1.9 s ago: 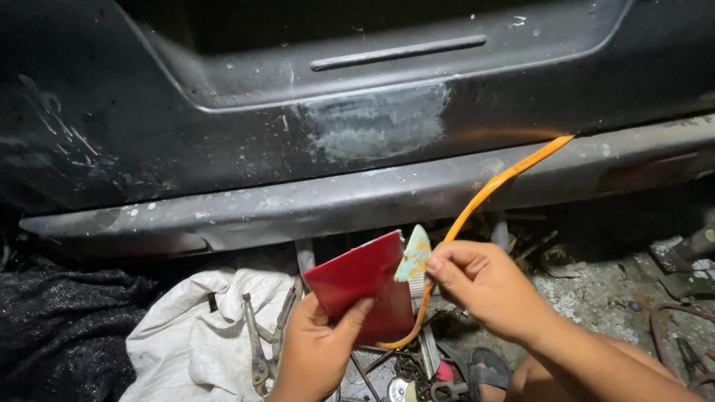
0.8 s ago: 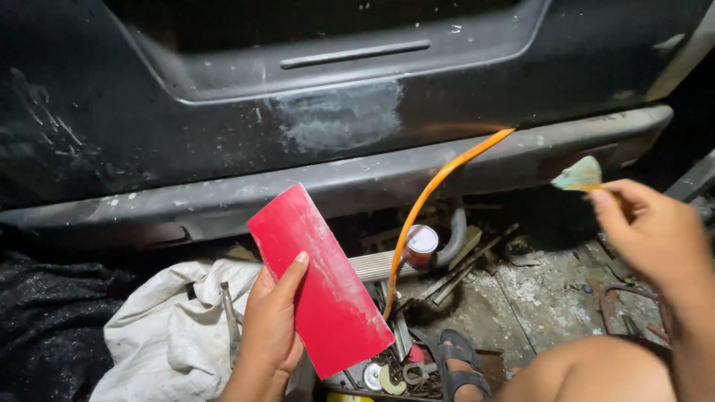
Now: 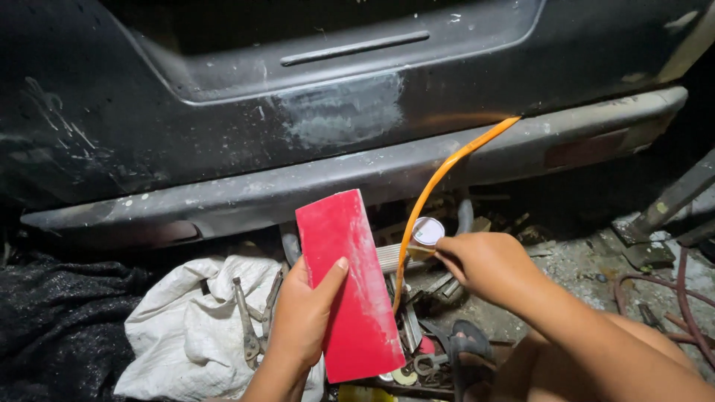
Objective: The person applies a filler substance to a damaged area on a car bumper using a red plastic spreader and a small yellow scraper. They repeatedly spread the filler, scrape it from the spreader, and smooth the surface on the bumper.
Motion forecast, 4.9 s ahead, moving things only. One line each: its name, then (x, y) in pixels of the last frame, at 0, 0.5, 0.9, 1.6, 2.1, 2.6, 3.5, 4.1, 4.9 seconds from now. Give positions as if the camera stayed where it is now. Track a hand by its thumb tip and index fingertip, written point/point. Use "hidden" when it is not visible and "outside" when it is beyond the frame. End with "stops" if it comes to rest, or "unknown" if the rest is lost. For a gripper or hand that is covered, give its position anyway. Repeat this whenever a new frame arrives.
red plastic spreader: (350, 285) (343, 301) (326, 290) (336, 287) (333, 287) (333, 273) (330, 303) (334, 306) (279, 262)
small yellow scraper: (429, 250) (398, 271) (398, 255) (402, 253) (407, 247) (390, 266) (357, 301) (383, 245) (415, 213)
left hand: (343, 260)/(343, 257) (331, 275)/(331, 259) (315, 266)/(317, 259) (327, 266)/(327, 257) (324, 263)/(324, 259) (329, 265)/(325, 259) (331, 284)/(363, 297) (352, 282)/(365, 301) (257, 242)/(262, 241)
right hand: (440, 260)/(445, 258) (431, 284)/(421, 278) (423, 263)/(411, 253) (414, 258)/(415, 266) (419, 254)/(419, 263) (402, 271)/(397, 280) (385, 289)/(373, 283) (396, 265)/(394, 266) (425, 211)/(436, 217)

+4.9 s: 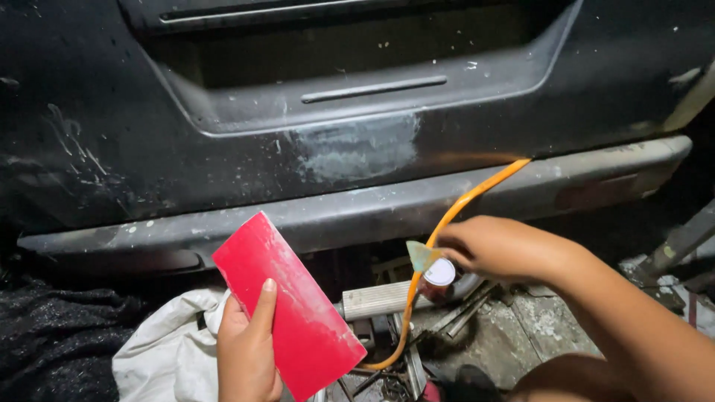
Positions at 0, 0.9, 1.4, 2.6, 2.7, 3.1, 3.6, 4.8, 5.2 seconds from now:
red plastic spreader: (289, 304) (311, 247) (304, 240) (305, 231) (305, 231) (305, 231) (304, 231) (290, 233) (285, 235)
small yellow scraper: (431, 256) (385, 165) (385, 168) (379, 168) (379, 168) (374, 169) (368, 169) (348, 169) (337, 168)
left hand: (268, 282)/(273, 280) (305, 236)/(299, 238) (300, 230)/(295, 232) (304, 224)/(299, 224) (305, 224)/(299, 223) (304, 224)/(299, 222) (302, 224)/(296, 221) (290, 228)/(283, 226) (284, 230)/(279, 229)
right hand: (442, 254)/(452, 260) (390, 167)/(410, 187) (388, 171)/(404, 191) (383, 171)/(399, 190) (383, 171)/(398, 190) (377, 171)/(393, 189) (372, 171)/(390, 189) (351, 172)/(370, 189) (340, 171)/(359, 188)

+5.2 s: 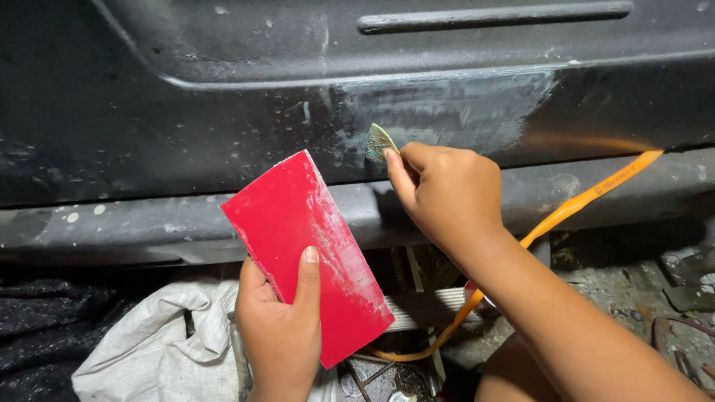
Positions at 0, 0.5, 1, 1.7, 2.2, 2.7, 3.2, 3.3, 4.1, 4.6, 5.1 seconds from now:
red plastic spreader: (307, 258) (296, 265) (284, 289) (309, 306) (308, 306) (315, 299) (314, 298) (313, 297) (322, 296) (310, 304) (307, 310)
small yellow scraper: (389, 150) (366, 197) (447, 191) (537, 134) (507, 149) (475, 127) (476, 120) (479, 125) (469, 128) (456, 164) (475, 132)
left hand: (307, 253)/(296, 244) (292, 258)/(280, 250) (278, 278)/(267, 272) (300, 292)/(291, 290) (299, 291)/(290, 289) (307, 287)/(296, 285) (308, 285)/(297, 282) (308, 284)/(297, 282) (317, 284)/(306, 279) (303, 292)/(294, 290) (300, 298)/(291, 290)
right hand: (392, 154)/(421, 186) (372, 199)/(398, 212) (466, 210)/(439, 186) (547, 146)/(540, 137) (502, 153)/(500, 147) (476, 134)/(469, 132) (474, 133)/(468, 125) (481, 138)/(473, 126) (479, 134)/(465, 126) (465, 161)/(450, 159) (480, 138)/(471, 132)

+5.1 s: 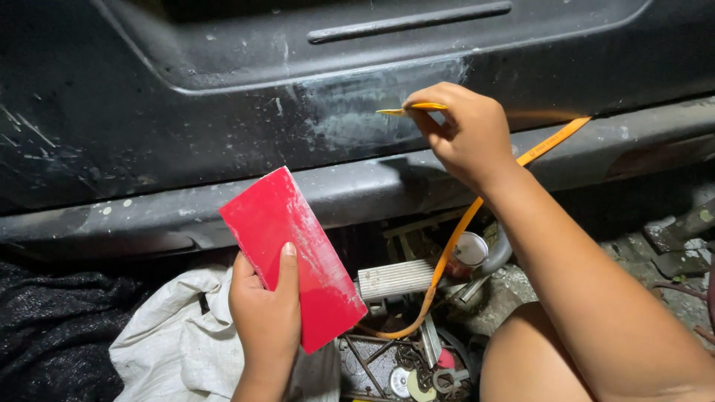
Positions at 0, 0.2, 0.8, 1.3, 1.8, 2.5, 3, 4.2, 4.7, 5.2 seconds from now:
red plastic spreader: (293, 259) (295, 258) (300, 260) (296, 270) (297, 277) (282, 269) (342, 289) (346, 310) (363, 288) (343, 320)
small yellow scraper: (411, 108) (408, 109) (405, 116) (402, 125) (397, 135) (437, 131) (459, 224) (436, 276) (425, 269) (456, 213)
left hand: (286, 248)/(280, 246) (287, 248)/(281, 246) (293, 251)/(286, 248) (289, 260)/(282, 256) (291, 266)/(283, 263) (270, 256)/(267, 254) (316, 260)/(325, 256) (330, 283)/(348, 281) (349, 309)/(342, 301) (328, 290)/(336, 272)
right hand: (416, 113)/(407, 109) (411, 112)/(403, 109) (406, 121)/(401, 117) (406, 128)/(398, 124) (407, 141)/(393, 135) (432, 137)/(426, 128) (442, 214)/(486, 218) (472, 305)/(444, 281) (439, 272)/(417, 265) (469, 210)/(446, 239)

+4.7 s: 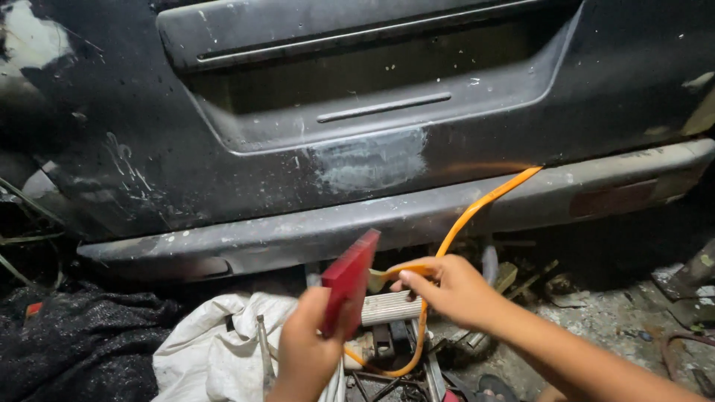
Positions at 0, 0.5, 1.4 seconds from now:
red plastic spreader: (350, 286) (334, 312) (370, 317)
small yellow scraper: (397, 272) (420, 232) (412, 255)
left hand: (338, 300)/(334, 297) (323, 286)/(332, 277) (353, 290)/(361, 279)
right hand: (405, 274)/(392, 272) (428, 229)/(415, 253) (415, 246)/(413, 276)

